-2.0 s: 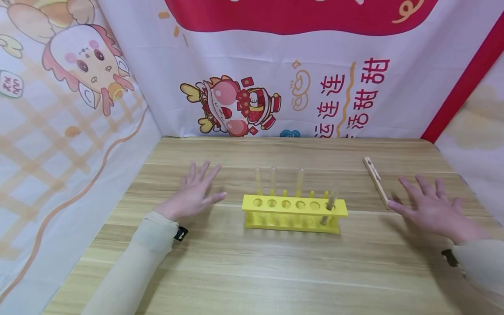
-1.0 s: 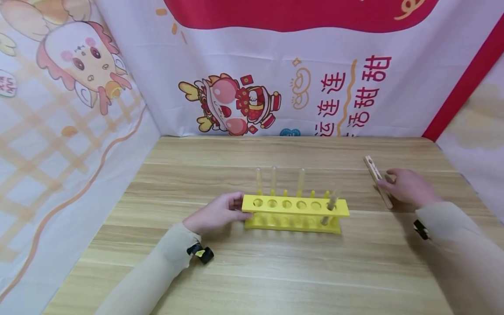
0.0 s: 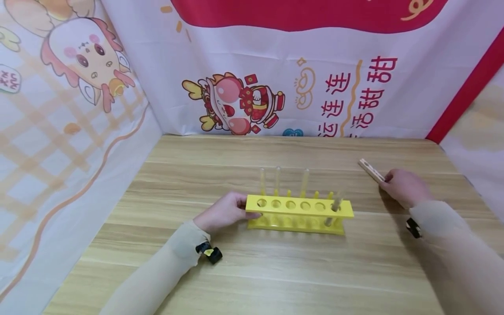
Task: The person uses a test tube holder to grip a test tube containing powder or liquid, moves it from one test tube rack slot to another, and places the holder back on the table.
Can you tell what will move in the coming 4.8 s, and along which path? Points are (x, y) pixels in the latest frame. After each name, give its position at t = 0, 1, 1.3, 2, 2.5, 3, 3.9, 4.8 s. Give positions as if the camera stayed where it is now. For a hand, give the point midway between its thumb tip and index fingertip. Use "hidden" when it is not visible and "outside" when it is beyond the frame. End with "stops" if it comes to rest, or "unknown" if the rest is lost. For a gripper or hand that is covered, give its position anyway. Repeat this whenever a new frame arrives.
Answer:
wooden test tube holder: (381, 179) (389, 179) (390, 187) (379, 193) (373, 194) (364, 199) (359, 206) (359, 208)
right hand: (377, 185) (390, 185) (394, 193) (388, 200) (382, 197) (374, 205) (365, 211) (363, 212)

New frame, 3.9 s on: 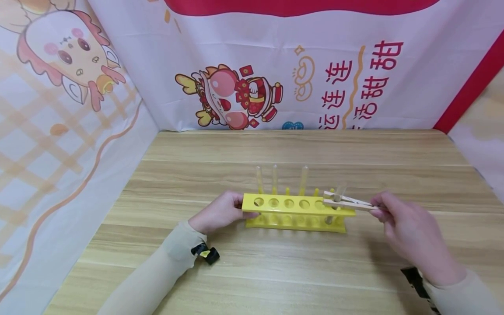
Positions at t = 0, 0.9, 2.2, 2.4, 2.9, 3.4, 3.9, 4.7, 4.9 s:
wooden test tube holder: (361, 204) (361, 206) (377, 187) (378, 182) (381, 173) (378, 170) (372, 173) (363, 178) (362, 178)
glass test tube with powder: (335, 203) (335, 202) (347, 186) (347, 181) (350, 172) (346, 170) (342, 173) (333, 180) (333, 180)
right hand: (367, 209) (365, 209) (384, 193) (388, 187) (393, 180) (391, 177) (384, 180) (373, 184) (371, 184)

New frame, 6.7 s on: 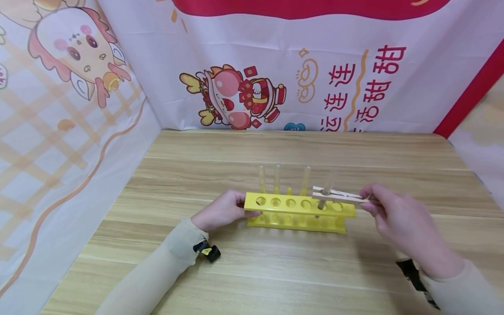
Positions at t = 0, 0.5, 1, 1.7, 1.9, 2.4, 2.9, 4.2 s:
wooden test tube holder: (350, 198) (347, 202) (345, 204) (346, 205) (346, 205) (348, 203) (351, 198) (384, 170)
right hand: (356, 202) (353, 204) (351, 208) (351, 209) (351, 209) (354, 207) (359, 203) (392, 178)

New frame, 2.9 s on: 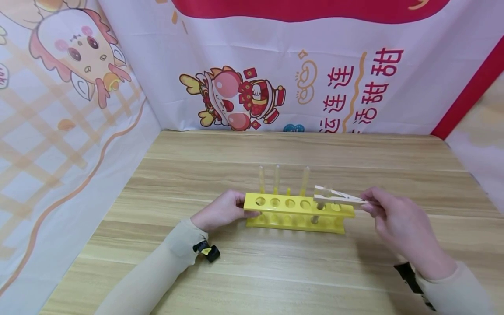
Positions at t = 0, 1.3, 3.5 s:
wooden test tube holder: (350, 199) (383, 171) (446, 195)
right hand: (357, 203) (390, 179) (444, 191)

